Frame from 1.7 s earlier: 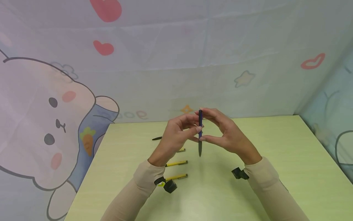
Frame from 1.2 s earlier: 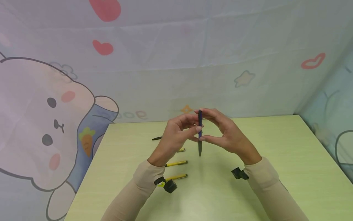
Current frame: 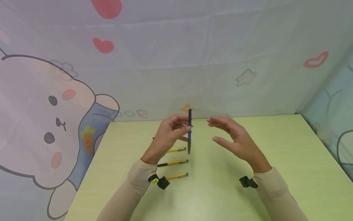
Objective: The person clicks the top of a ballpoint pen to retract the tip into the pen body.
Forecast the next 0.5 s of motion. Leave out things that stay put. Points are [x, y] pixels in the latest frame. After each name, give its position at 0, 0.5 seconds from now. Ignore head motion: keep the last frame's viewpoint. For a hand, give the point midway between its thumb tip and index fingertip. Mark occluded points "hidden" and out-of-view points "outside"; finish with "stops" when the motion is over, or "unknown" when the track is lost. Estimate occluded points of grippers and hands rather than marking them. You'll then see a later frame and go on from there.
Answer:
blue ballpoint pen: [190, 132] [180, 131]
left hand: [189, 124] [182, 124]
right hand: [209, 128] [216, 133]

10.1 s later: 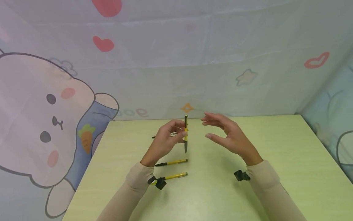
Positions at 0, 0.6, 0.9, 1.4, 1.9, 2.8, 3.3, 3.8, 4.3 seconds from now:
yellow ballpoint pen: [186, 134] [189, 133] [191, 132] [191, 132] [192, 131] stops
left hand: [186, 129] [188, 127] [190, 127] stops
right hand: [203, 125] [196, 124] [196, 123] [194, 122] [192, 123] [191, 125] [191, 125] [191, 126] [197, 123]

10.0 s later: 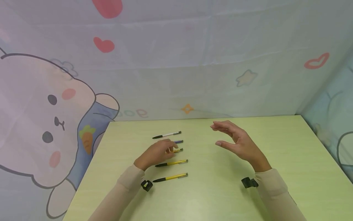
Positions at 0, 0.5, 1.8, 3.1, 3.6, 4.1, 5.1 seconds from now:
yellow ballpoint pen: [172, 163] [172, 163] [178, 163] [179, 150] [185, 145] [193, 140] [199, 132]
left hand: [175, 149] [178, 155] [179, 160] [183, 141] [189, 136] [194, 130] [198, 121]
right hand: [212, 133] [213, 133] [214, 133] [211, 131] [208, 129] [204, 127] [199, 122]

